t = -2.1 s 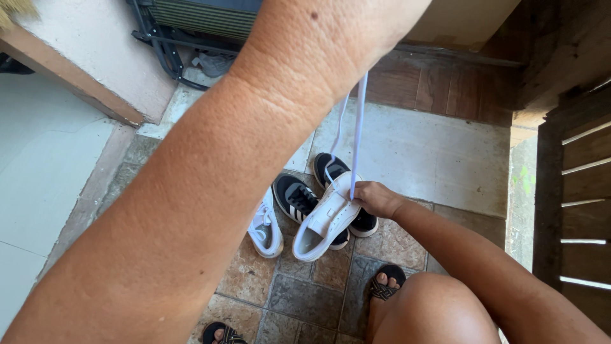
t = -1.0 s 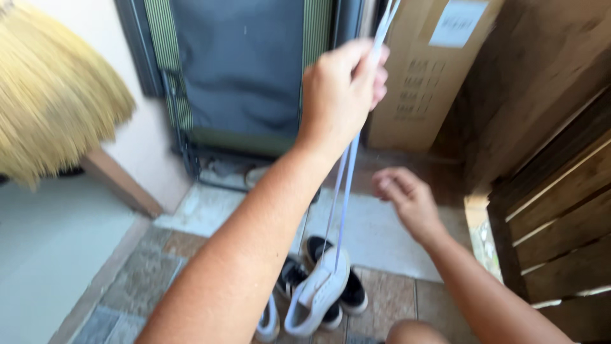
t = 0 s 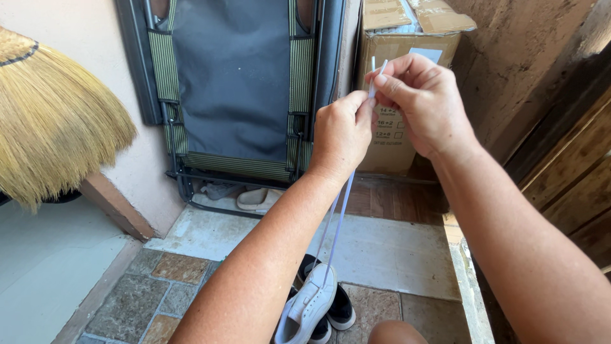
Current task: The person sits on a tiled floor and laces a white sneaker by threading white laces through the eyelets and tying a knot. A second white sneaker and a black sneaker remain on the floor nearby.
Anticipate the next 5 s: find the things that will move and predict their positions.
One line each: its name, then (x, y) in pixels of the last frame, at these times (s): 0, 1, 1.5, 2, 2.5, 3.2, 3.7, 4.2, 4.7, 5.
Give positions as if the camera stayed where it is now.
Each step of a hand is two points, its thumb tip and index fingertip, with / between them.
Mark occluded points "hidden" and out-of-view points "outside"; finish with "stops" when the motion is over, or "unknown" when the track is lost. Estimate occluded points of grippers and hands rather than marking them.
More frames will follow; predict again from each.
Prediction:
white sneaker: (307, 306) (307, 306) (310, 266) (316, 253) (317, 259) (327, 268) stops
white shoelace: (344, 189) (333, 172) (299, 167) (329, 217) (355, 211) (313, 245) stops
left hand: (372, 98)/(374, 104) (347, 111)/(353, 120) (284, 110)/(291, 118) (310, 244)/(301, 241) (302, 262)/(302, 265) (309, 263)/(311, 264) (313, 259)/(311, 252) stops

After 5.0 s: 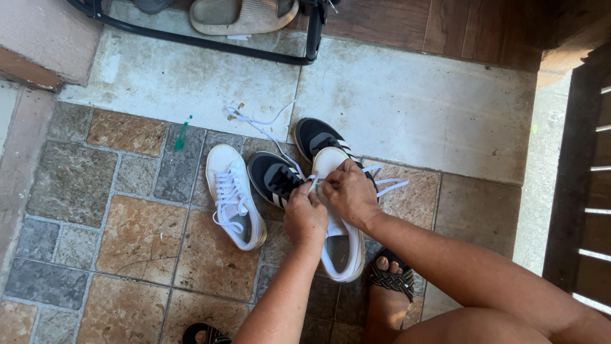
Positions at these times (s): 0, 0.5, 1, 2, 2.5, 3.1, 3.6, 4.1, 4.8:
white shoelace: (312, 181) (313, 178) (288, 184) (312, 187) (321, 179) (305, 190) (270, 196) (315, 182) (315, 184)
left hand: (315, 191)/(313, 184) (315, 179)/(316, 181) (228, 183)/(230, 182) (309, 189)/(307, 190) (310, 188)/(307, 189) (285, 201)/(281, 197) (199, 206)/(195, 211) (313, 181)/(308, 187) (318, 184)/(317, 184)
right hand: (325, 185)/(327, 184) (323, 185)/(326, 184) (323, 188)/(327, 191) (325, 190)/(325, 194) (338, 154)/(342, 165) (331, 193)/(324, 180) (342, 194)/(334, 168) (336, 190)/(334, 172) (326, 191)/(334, 187)

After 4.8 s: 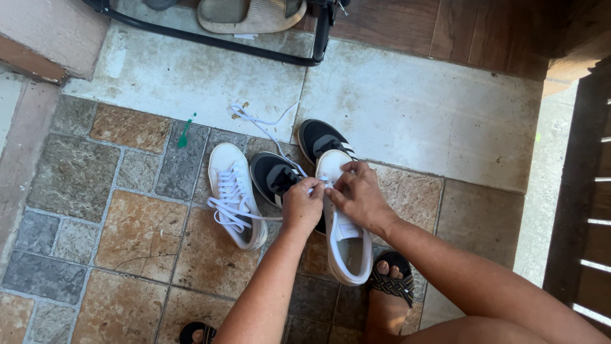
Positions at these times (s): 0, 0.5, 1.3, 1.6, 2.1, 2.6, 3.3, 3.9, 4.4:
white sneaker: (345, 221) (346, 221) (346, 228) (342, 230) (341, 253) stops
white shoelace: (320, 185) (320, 186) (317, 175) (295, 144) (255, 191) (307, 157) (275, 168) (280, 155) (275, 153)
left hand: (323, 185)/(321, 185) (313, 182)/(315, 191) (314, 149)/(315, 143) (270, 84)/(279, 82) (243, 55)/(257, 43) (271, 188)/(284, 146) (239, 195)/(246, 154) (226, 179)/(225, 143) (219, 175)/(225, 148)
right hand: (331, 192)/(339, 189) (332, 193)/(337, 193) (328, 202)/(334, 193) (327, 205)/(332, 197) (326, 180)/(318, 182) (345, 97)/(328, 99) (309, 171)/(299, 138) (375, 150)/(351, 169) (384, 139)/(375, 154)

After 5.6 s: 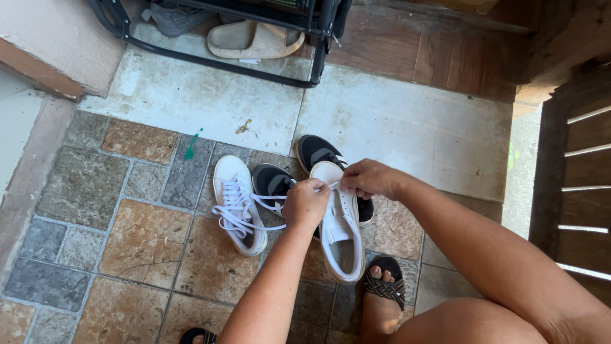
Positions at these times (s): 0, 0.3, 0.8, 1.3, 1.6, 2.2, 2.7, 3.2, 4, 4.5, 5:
white shoelace: (279, 200) (277, 198) (286, 197) (287, 198) (287, 198) (287, 197) (287, 197) (286, 197) (283, 199) (283, 202) (343, 178)
left hand: (329, 186)/(326, 187) (330, 191)/(327, 192) (342, 191)/(336, 192) (342, 189)/(340, 191) (341, 189)/(340, 192) (343, 190)/(340, 192) (341, 189)/(339, 191) (342, 190)/(336, 191) (340, 190)/(336, 190) (338, 188)/(336, 191) (330, 195)/(328, 192)
right hand: (341, 183)/(343, 189) (341, 195)/(349, 190) (354, 187)/(352, 186) (353, 188)/(352, 186) (351, 188)/(351, 186) (351, 188)/(351, 186) (351, 186)/(349, 185) (351, 190)/(348, 186) (345, 185)/(344, 186) (354, 178)/(352, 181) (363, 156)/(360, 157)

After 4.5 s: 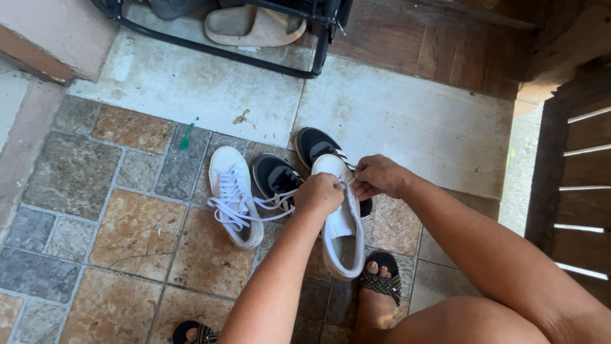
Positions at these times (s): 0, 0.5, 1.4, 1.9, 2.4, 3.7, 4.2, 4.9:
white sneaker: (341, 218) (337, 217) (338, 219) (334, 220) (335, 218) (327, 203) (327, 197) (326, 203)
white shoelace: (282, 198) (345, 175) (332, 184) (342, 181) (350, 185) (354, 179) (345, 183) (326, 178)
left hand: (338, 185)/(336, 187) (330, 192)/(328, 188) (330, 188)/(325, 184) (326, 196)/(323, 189) (329, 192)/(328, 187) (310, 192)/(302, 190) (339, 190)/(307, 179) (318, 200)/(307, 177)
right hand: (354, 174)/(352, 177) (365, 153)/(363, 154) (347, 188)/(345, 184) (363, 164)/(358, 164) (377, 173)/(371, 155) (396, 175)/(400, 179) (373, 180)/(376, 183) (333, 195)/(338, 188)

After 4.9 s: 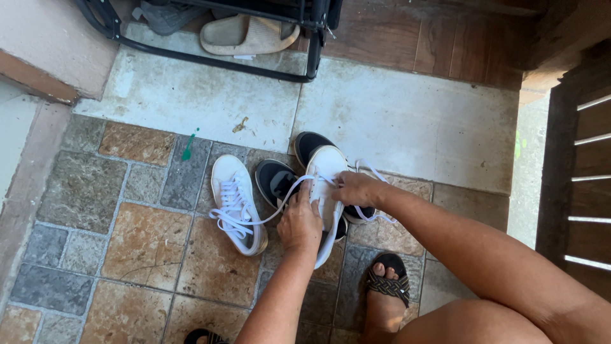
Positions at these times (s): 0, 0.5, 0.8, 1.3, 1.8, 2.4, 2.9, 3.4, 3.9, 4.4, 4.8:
white sneaker: (326, 205) (326, 206) (322, 206) (322, 207) (320, 208) (326, 192) (320, 210) (320, 210) (325, 209) (322, 207) (320, 208)
white shoelace: (326, 181) (318, 178) (318, 176) (323, 178) (323, 179) (410, 132) (376, 149) (377, 134) (332, 182) (307, 179) (306, 179)
left hand: (317, 203)/(305, 181) (312, 181)/(295, 175) (316, 175)/(301, 175) (307, 165)/(309, 164) (270, 177)/(276, 179) (332, 204)/(317, 188) (382, 158)/(382, 154) (322, 182)/(329, 190) (322, 198)/(302, 181) (314, 195)/(308, 183) (303, 190)/(302, 184)
right hand: (333, 197)/(339, 190) (331, 197)/(338, 185) (331, 196)/(338, 183) (339, 188)/(341, 194) (377, 164)/(377, 172) (590, 18)/(571, 34) (398, 106)/(388, 117) (490, 53)/(480, 71) (337, 170)/(332, 167) (320, 189)/(321, 185) (317, 190)/(319, 189)

